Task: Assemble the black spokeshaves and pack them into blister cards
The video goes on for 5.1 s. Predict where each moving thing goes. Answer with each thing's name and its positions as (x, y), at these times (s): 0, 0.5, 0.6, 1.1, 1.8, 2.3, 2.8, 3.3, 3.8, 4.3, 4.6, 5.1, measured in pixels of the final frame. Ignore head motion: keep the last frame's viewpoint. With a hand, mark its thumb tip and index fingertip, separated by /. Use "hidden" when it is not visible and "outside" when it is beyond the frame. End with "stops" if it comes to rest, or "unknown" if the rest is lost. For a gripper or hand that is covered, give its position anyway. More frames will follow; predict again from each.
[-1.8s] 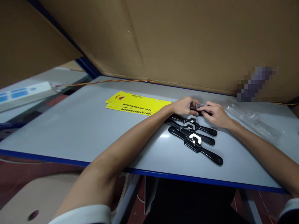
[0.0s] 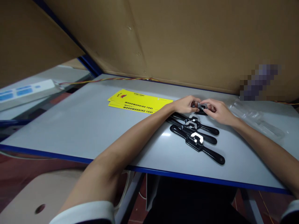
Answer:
black spokeshave: (201, 110) (202, 110) (202, 110) (202, 110) (203, 111) (202, 110) (202, 110) (204, 108) (209, 102) (205, 104) (203, 103) (205, 106)
clear plastic blister: (255, 118) (255, 118) (255, 118) (255, 118) (256, 118) (255, 110) (204, 107) (203, 107) (209, 101) (205, 104) (203, 104) (203, 107)
left hand: (199, 111)/(198, 110) (199, 112)/(201, 110) (199, 112)/(200, 110) (198, 111)/(197, 109) (198, 112)/(202, 110) (191, 111)/(189, 106) (166, 84)/(165, 85) (190, 111)/(196, 106) (196, 101)/(198, 100) (193, 105)/(190, 102) (193, 95)/(192, 95) (174, 96)/(170, 97)
right hand: (204, 110)/(200, 107) (204, 109)/(199, 109) (203, 110)/(199, 109) (202, 111)/(200, 109) (233, 102)/(237, 98) (253, 108)/(264, 108) (207, 113)/(209, 98) (219, 112)/(210, 105) (221, 105)/(218, 101) (219, 106)/(224, 101) (221, 107)/(223, 103) (224, 106)/(227, 104)

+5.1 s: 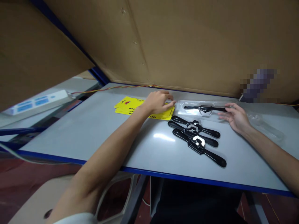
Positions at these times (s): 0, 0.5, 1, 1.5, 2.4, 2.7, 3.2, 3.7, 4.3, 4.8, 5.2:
black spokeshave: (206, 109) (207, 109) (207, 109) (207, 109) (209, 106) (210, 107) (208, 106) (211, 105) (209, 106) hidden hidden
clear plastic blister: (204, 110) (206, 110) (207, 109) (206, 110) (208, 108) (209, 108) (208, 109) (210, 108) (208, 115) (204, 115) (203, 115)
yellow backing card: (142, 105) (137, 94) (151, 99) (153, 106) (154, 106) (156, 106) (172, 102) (185, 103) (199, 104) (209, 107) (207, 107)
left hand: (176, 101)/(172, 101) (164, 83)/(161, 83) (176, 107)/(179, 103) (179, 105)/(179, 100) (179, 102)/(178, 96) (181, 104)/(181, 98) (199, 105)/(196, 89) unknown

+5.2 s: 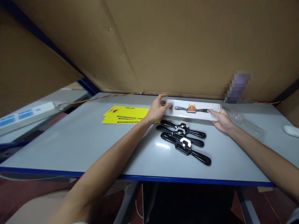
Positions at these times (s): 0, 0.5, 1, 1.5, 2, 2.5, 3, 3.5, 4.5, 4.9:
black spokeshave: (182, 129) (182, 129) (182, 129) (182, 129) (182, 129) (182, 129) (182, 129) (183, 129) (192, 113) (197, 116)
clear plastic blister: (192, 118) (190, 117) (185, 115) (181, 114) (180, 114) (180, 102) (183, 102) stops
clear plastic blister: (243, 123) (243, 123) (243, 123) (243, 123) (243, 123) (243, 123) (235, 116) (221, 105) (190, 113) (195, 116)
yellow backing card: (192, 110) (191, 110) (186, 108) (181, 108) (180, 108) (179, 104) stops
left hand: (172, 104)/(169, 96) (173, 102)/(174, 102) (168, 98)/(169, 97) (165, 98)/(166, 96) (164, 99)/(164, 95) (159, 92)/(160, 90) (164, 102)/(162, 106) (173, 127)/(174, 123) (159, 93)/(157, 95) (155, 96)/(151, 99)
right hand: (207, 111)/(209, 108) (207, 113)/(207, 108) (204, 112)/(204, 110) (206, 113)/(200, 112) (202, 122)/(200, 113) (204, 113)/(198, 106) (228, 116)/(224, 106) (223, 113)/(228, 100) (190, 119)/(196, 120) (200, 113)/(198, 114)

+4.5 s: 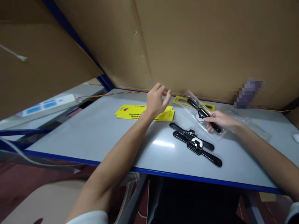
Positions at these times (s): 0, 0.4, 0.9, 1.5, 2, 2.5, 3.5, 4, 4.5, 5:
black spokeshave: (204, 114) (207, 118) (208, 118) (209, 117) (209, 117) (209, 117) (201, 117) (207, 117) hidden hidden
clear plastic blister: (203, 114) (206, 118) (208, 118) (208, 118) (208, 118) (208, 118) (202, 119) (208, 120) hidden hidden
yellow backing card: (143, 112) (141, 107) (169, 109) (161, 105) (160, 103) (160, 108) (170, 115) (180, 116) (188, 116) (198, 117)
left hand: (172, 94)/(170, 95) (167, 96)/(163, 99) (191, 111)/(186, 115) (183, 109)/(176, 103) (184, 109)/(175, 102) (181, 109)/(174, 107) (190, 116)/(186, 110) (192, 117)/(182, 111) (195, 113)/(185, 109) (188, 111)/(180, 110)
right hand: (200, 120)/(205, 122) (209, 116)/(207, 116) (208, 112)/(206, 116) (210, 110)/(208, 113) (211, 110)/(208, 113) (211, 110)/(209, 113) (210, 119)/(211, 118) (208, 120)/(204, 117) (207, 119)/(208, 120) (216, 119)/(207, 114)

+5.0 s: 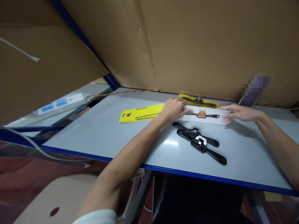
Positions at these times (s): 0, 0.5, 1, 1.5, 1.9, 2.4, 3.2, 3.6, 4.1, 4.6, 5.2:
black spokeshave: (194, 133) (194, 133) (194, 133) (194, 133) (194, 133) (205, 129) (217, 112) (218, 115) (220, 124) stops
clear plastic blister: (256, 124) (256, 124) (256, 124) (250, 118) (238, 107) (209, 119) (210, 104) (215, 114) (218, 127) (216, 125) (218, 124)
yellow backing card: (202, 115) (200, 107) (194, 110) stops
yellow backing card: (144, 113) (140, 118) (143, 114) (144, 112) (145, 113) (145, 113) (145, 113) (142, 112) (141, 111) (166, 117) (175, 112)
left hand: (191, 109)/(183, 108) (176, 94)/(173, 97) (166, 99)/(158, 96) (168, 101)/(165, 94) (180, 120)/(180, 116) (195, 125)/(196, 123) (184, 99)/(186, 92) (170, 102)/(163, 100) (172, 99)/(167, 95) (197, 113)/(192, 111) (198, 115)/(197, 109)
right hand: (220, 117)/(211, 112) (214, 110)/(208, 105) (205, 118)/(202, 114) (246, 121)/(248, 112) (241, 115)/(244, 106) (212, 124)/(216, 115) (218, 121)/(223, 123) (220, 120)/(222, 123) (225, 119)/(219, 118) (221, 119)/(216, 119) (222, 118)/(217, 118)

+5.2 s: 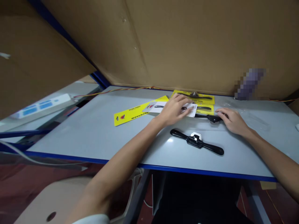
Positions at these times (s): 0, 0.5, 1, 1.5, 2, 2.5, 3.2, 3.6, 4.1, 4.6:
black spokeshave: (214, 118) (216, 115) (216, 116) (215, 115) (206, 118) (205, 116) (207, 114) (212, 114) hidden hidden
clear plastic blister: (214, 119) (214, 116) (215, 118) (213, 117) (206, 120) (207, 117) (208, 116) (214, 117) hidden hidden
yellow backing card: (169, 109) (161, 106) (168, 113) (160, 112) (168, 116) (172, 110) (175, 110) (185, 112) (198, 114) (202, 110)
left hand: (193, 111)/(192, 104) (185, 109)/(181, 101) (191, 114)/(187, 107) (185, 111)/(180, 105) (199, 119)/(192, 111) (172, 96)/(166, 97) (159, 100)/(151, 102) (169, 98)/(163, 104) (184, 104)/(178, 105) (172, 95)/(169, 94)
right hand: (218, 113)/(213, 114) (221, 109)/(216, 111) (220, 111)/(215, 112) (221, 109)/(217, 111) (213, 114)/(209, 114) (223, 116)/(227, 117) (223, 111)/(224, 113) (222, 109)/(221, 110) (214, 117)/(216, 107) (216, 113)/(217, 113)

